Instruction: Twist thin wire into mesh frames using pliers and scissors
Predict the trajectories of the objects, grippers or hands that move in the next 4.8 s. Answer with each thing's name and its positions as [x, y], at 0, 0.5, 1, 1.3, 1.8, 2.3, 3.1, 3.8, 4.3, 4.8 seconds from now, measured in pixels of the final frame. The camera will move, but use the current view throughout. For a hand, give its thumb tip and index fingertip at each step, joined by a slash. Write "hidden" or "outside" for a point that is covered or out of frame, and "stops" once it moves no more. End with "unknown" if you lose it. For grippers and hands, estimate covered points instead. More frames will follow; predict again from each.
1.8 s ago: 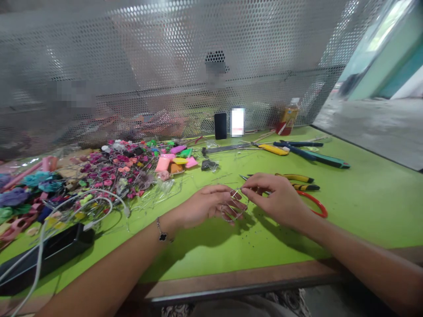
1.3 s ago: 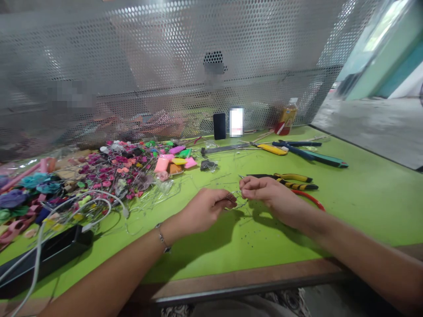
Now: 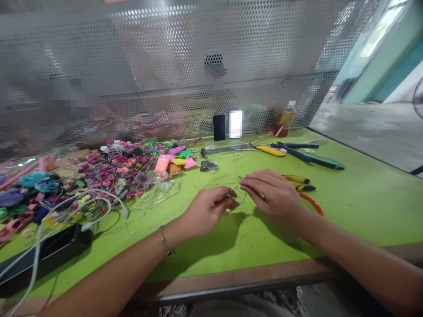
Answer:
oval wire mesh frame: [236, 198] [231, 198] [234, 202] [229, 209] [231, 206] [232, 207] [230, 202] [232, 204] [229, 193] [225, 191]
yellow and black long-nose pliers: [292, 183] [292, 183] [292, 183] [292, 183] [283, 181] [281, 178] [267, 176] [272, 181] [274, 194] [270, 207]
left hand: [234, 201]/[237, 204] [227, 198]/[234, 200] [231, 206]/[234, 208] [241, 201]/[236, 206] [240, 195]/[239, 197] [235, 194]/[238, 198] [232, 194]/[237, 190] [238, 196]/[240, 196] [232, 190]/[238, 189] [221, 181]/[234, 173]
right hand: [242, 188]/[236, 189] [241, 188]/[242, 192] [242, 196]/[247, 205] [236, 192]/[236, 203] [294, 184]/[283, 177] [291, 182]/[293, 183] [283, 169]/[276, 168] [287, 178]/[285, 181] [288, 206]/[286, 211] [281, 224]/[260, 213]

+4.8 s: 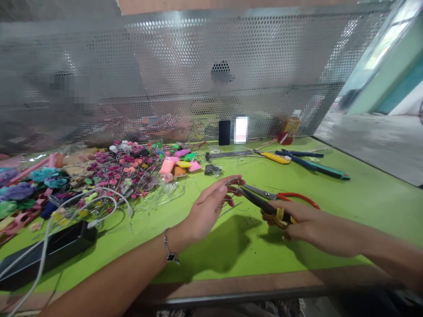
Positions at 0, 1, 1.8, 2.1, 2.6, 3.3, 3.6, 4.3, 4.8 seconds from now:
oval wire mesh frame: [231, 195] [228, 205] [230, 200] [224, 195] [223, 192] [214, 179] [218, 181] [224, 189] [227, 191]
yellow and black long-nose pliers: [278, 214] hidden [269, 200] [275, 191] [275, 178] [266, 182] [266, 186] [260, 191] [264, 198]
left hand: [229, 185]/[241, 178] [244, 214]/[250, 194] [227, 207]/[235, 195] [226, 201]/[230, 188] [221, 184]/[230, 179] [215, 175]/[210, 176] [227, 186]/[214, 187] [238, 195]/[225, 194] [243, 200]/[229, 198]

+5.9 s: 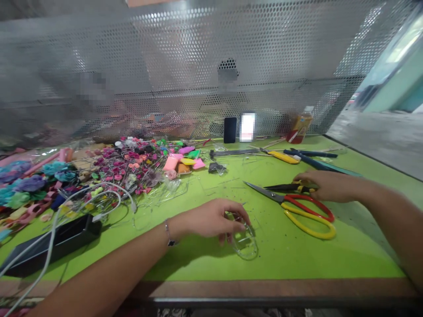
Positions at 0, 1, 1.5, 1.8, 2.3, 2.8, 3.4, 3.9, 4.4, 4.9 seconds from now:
oval wire mesh frame: [243, 240] [253, 249] [249, 244] stops
yellow and black long-nose pliers: [299, 188] [289, 183] [289, 183] [289, 183] [289, 183] [304, 190] [266, 196] [265, 209] stops
thin straight wire piece: hidden hidden hidden [244, 147] [221, 186] [227, 208] [205, 234] [209, 219] stops
left hand: [247, 230]/[248, 228] [253, 242]/[250, 236] [249, 226]/[248, 227] [238, 202]/[237, 210] [220, 170]/[222, 171] [228, 187]/[234, 183] [231, 181]/[236, 184] [230, 181]/[229, 190] stops
right hand: [316, 194]/[293, 183] [231, 159]/[230, 154] [246, 149]/[242, 151] [250, 145]/[250, 146] [229, 192]/[235, 197] [325, 199]/[305, 185] [296, 218]/[263, 209] [296, 233]/[262, 224] [299, 229]/[261, 223] [294, 227]/[260, 221]

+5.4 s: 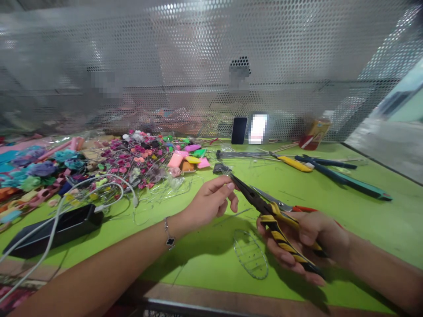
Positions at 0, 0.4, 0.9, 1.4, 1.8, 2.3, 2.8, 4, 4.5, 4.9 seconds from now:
oval wire mesh frame: [251, 254] [251, 254] [251, 254] [251, 254] [251, 254] [251, 254] [251, 254] [252, 210] [241, 206] [240, 213]
yellow and black long-nose pliers: [273, 219] [273, 220] [276, 210] [271, 206] [282, 194] [301, 190] [330, 201] stops
thin straight wire piece: [208, 220] [208, 220] [200, 224] [209, 219] [221, 217] [208, 234] [245, 209] [259, 203] [259, 204] [253, 211]
left hand: [238, 183]/[232, 195] [237, 184]/[231, 197] [236, 184]/[237, 195] [235, 190]/[240, 195] [246, 194]/[244, 193] [241, 187]/[238, 189] [239, 180]/[234, 179] [250, 196]/[252, 200] [241, 190]/[240, 197] [250, 202]/[251, 200]
right hand: [307, 244]/[262, 231] [309, 247]/[264, 234] [289, 234]/[263, 215] [279, 219]/[264, 208] [295, 200]/[276, 193] [310, 192]/[293, 185] [255, 207]/[250, 219] [260, 198]/[262, 207] [274, 203]/[263, 207] [279, 201]/[266, 207]

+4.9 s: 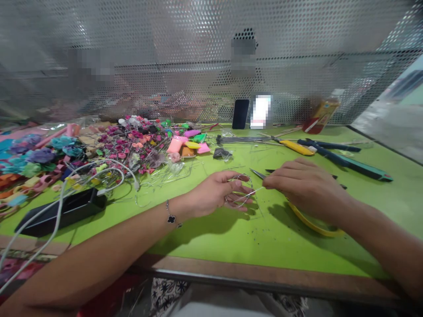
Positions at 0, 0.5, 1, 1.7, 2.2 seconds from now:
oval wire mesh frame: [239, 193] [241, 193] [243, 199] [245, 201] [246, 204]
left hand: [249, 184]/[249, 183] [254, 190]/[251, 186] [251, 194]/[255, 188] [253, 196]/[260, 187] [261, 195]/[256, 194]

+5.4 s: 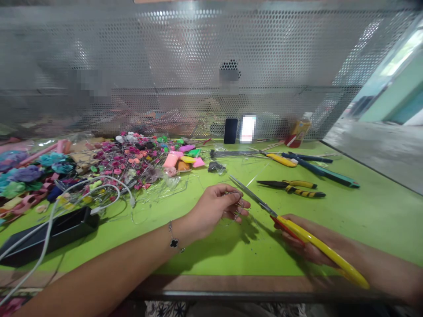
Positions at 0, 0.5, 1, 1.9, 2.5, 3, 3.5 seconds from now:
red and yellow handled scissors: [292, 228] [294, 233] [299, 230] [308, 212] stops
left hand: [245, 194]/[240, 197] [251, 197]/[242, 201] [254, 203]/[245, 206] [250, 195]/[235, 198] [252, 207]/[242, 209] [244, 201]/[238, 205] [240, 202]/[234, 204]
right hand: [295, 251]/[272, 222] [301, 255]/[278, 234] [296, 235]/[286, 233] [235, 195]/[239, 199] [244, 197]/[247, 198] [240, 194]/[236, 195] [239, 197]/[240, 203]

